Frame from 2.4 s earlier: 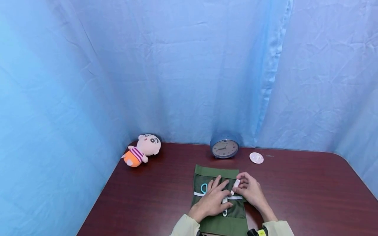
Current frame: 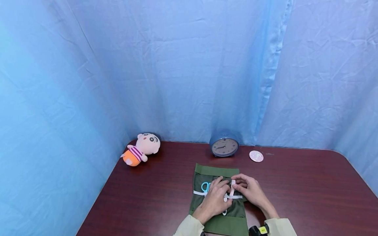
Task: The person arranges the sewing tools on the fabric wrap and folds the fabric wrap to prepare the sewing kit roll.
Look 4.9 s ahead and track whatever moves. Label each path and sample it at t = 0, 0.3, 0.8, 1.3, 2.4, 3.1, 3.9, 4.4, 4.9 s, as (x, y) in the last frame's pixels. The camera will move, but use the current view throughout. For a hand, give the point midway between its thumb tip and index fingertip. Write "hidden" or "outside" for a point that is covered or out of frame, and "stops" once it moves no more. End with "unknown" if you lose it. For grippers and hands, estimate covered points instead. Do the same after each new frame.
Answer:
slim white thread spool: (233, 188) (232, 188) (231, 189) (231, 189) (231, 190) (231, 194) stops
left hand: (233, 195) (233, 195) (231, 190) (225, 184) (205, 188) unknown
right hand: (233, 181) (233, 180) (232, 180) (231, 181) (232, 182) (231, 185) (231, 185) (239, 183) (243, 199)

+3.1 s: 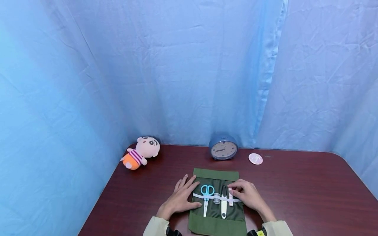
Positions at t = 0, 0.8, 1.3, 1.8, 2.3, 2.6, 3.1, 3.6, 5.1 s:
green fabric tool wrap: (219, 201) (219, 201) (219, 201) (219, 201) (219, 201) (218, 202) (220, 202) (223, 203) (229, 202)
slim white thread spool: (231, 197) (231, 199) (231, 198) (231, 198) (231, 198) (231, 198) (231, 196) (230, 191) (223, 186)
right hand: (230, 187) (231, 187) (239, 185) (242, 201) (236, 229) (238, 235) (247, 231) (251, 218) (245, 189)

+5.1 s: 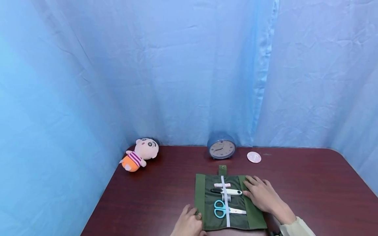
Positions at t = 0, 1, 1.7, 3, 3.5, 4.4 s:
left hand: (204, 229) (204, 214) (205, 208) (204, 212) (200, 211) (200, 208)
right hand: (244, 187) (254, 215) (252, 209) (259, 214) (259, 213) (258, 209)

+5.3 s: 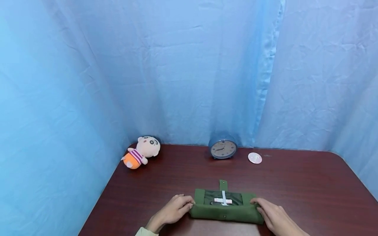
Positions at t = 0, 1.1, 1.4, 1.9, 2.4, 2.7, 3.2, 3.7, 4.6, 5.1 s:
left hand: (197, 205) (199, 191) (198, 193) (196, 193) (199, 191) (203, 192) (222, 201) (222, 209) (220, 200) (220, 200)
right hand: (255, 204) (256, 194) (256, 194) (256, 195) (255, 197) (246, 200) (237, 208) (236, 214) (231, 183) (228, 182)

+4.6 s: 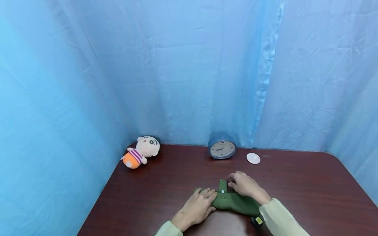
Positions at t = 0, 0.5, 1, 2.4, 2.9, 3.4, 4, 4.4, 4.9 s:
right hand: (230, 183) (228, 182) (226, 186) (227, 194) (227, 196) (228, 197) (226, 205) (228, 201) (229, 202)

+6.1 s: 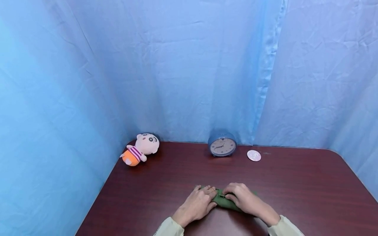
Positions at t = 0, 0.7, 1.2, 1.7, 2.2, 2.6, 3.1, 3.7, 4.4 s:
right hand: (226, 193) (226, 193) (228, 194) (227, 201) (228, 198) (228, 198) (228, 198) (226, 201) (241, 211)

